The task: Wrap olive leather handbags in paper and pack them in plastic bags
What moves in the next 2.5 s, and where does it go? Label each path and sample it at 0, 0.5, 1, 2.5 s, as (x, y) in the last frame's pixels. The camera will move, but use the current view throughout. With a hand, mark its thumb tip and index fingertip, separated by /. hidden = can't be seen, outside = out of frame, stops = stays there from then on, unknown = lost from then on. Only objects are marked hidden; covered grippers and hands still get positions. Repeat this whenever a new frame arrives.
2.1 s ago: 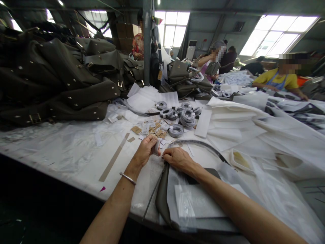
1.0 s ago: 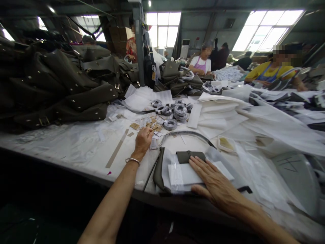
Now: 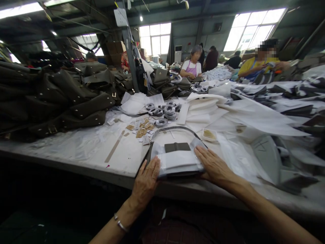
left hand: (156, 176)/(161, 162) (151, 168)/(158, 155) (155, 171)/(156, 155) (177, 175)/(172, 146)
right hand: (199, 173)/(192, 151) (190, 146)/(191, 142) (190, 161)/(189, 145) (198, 169)/(189, 154)

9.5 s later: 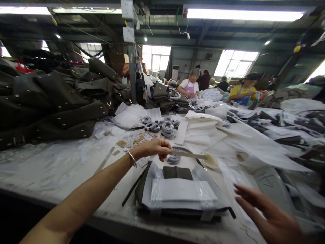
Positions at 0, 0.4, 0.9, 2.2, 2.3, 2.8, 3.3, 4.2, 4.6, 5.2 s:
coiled wrapped strap: (173, 158) (173, 158) hidden (165, 157) (165, 158) (168, 161) (167, 156) (165, 152) (166, 153) (163, 154)
thin cardboard strip: (188, 155) (191, 164) (205, 154) (195, 152) (189, 153) (181, 156) (173, 154) hidden hidden (166, 151)
left hand: (173, 152)/(169, 154) (175, 159)/(173, 161) (178, 163)/(178, 167) (163, 151)/(160, 145) (164, 153)/(160, 148) (168, 156)/(166, 151) (163, 151)/(163, 147) (163, 146)/(164, 144) (164, 146)/(165, 143) (166, 141)/(164, 149)

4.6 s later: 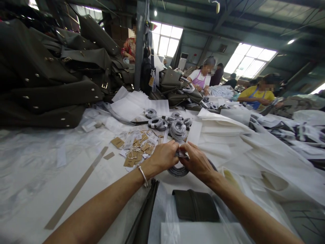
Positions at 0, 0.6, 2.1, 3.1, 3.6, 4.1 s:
coiled wrapped strap: (178, 165) (176, 169) (185, 163) (193, 183) (188, 189) (182, 185)
left hand: (177, 156)/(178, 151) (183, 152)/(176, 160) (184, 170)/(187, 144) (192, 190)/(188, 177) (191, 193)/(188, 185) (190, 182)/(187, 175)
right hand: (182, 155)/(179, 152) (183, 161)/(176, 158) (184, 159)/(187, 161) (191, 180)/(191, 178) (195, 183)/(192, 185) (194, 182)/(188, 181)

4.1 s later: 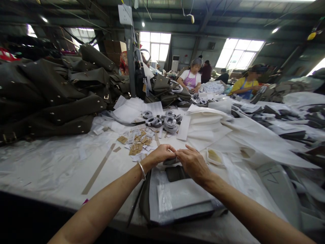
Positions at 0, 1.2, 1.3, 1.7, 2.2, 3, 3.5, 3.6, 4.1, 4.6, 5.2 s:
coiled wrapped strap: (171, 160) (172, 157) (174, 155) (175, 154) (174, 153) (176, 154) (175, 152) (175, 153) (173, 150) (173, 151) (169, 155)
left hand: (176, 156)/(175, 154) (177, 155)/(176, 151) (176, 154)/(175, 150) (178, 152)/(174, 148) (177, 151)/(173, 147) (179, 153)/(175, 146) (177, 153)/(173, 146) (177, 154)/(173, 146) (175, 153)/(171, 145) stops
right hand: (179, 156)/(176, 157) (176, 166)/(176, 148) (191, 162)/(188, 148) (314, 185)/(313, 187) (323, 204)/(319, 210) outside (297, 213)/(290, 211) (247, 187)/(242, 184) (172, 152)/(176, 141) (172, 151)/(177, 144) (173, 156)/(173, 149)

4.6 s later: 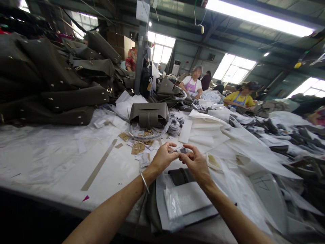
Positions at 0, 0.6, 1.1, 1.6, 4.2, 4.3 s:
paper-wrapped olive handbag: (185, 195) (185, 195) (185, 195) (185, 195) (224, 174) (230, 162)
coiled wrapped strap: (180, 152) (176, 155) (174, 153) (166, 155) hidden (192, 131)
small hang tag: (145, 160) (145, 160) hidden hidden hidden (187, 160)
left hand: (181, 154)/(176, 146) (181, 156)/(177, 147) (172, 142)/(168, 134) (161, 148)/(160, 144) unknown
right hand: (180, 152)/(183, 146) (181, 157)/(180, 150) (180, 150)/(178, 137) (221, 188)/(215, 178) (246, 179)/(235, 172) (256, 166)/(247, 163)

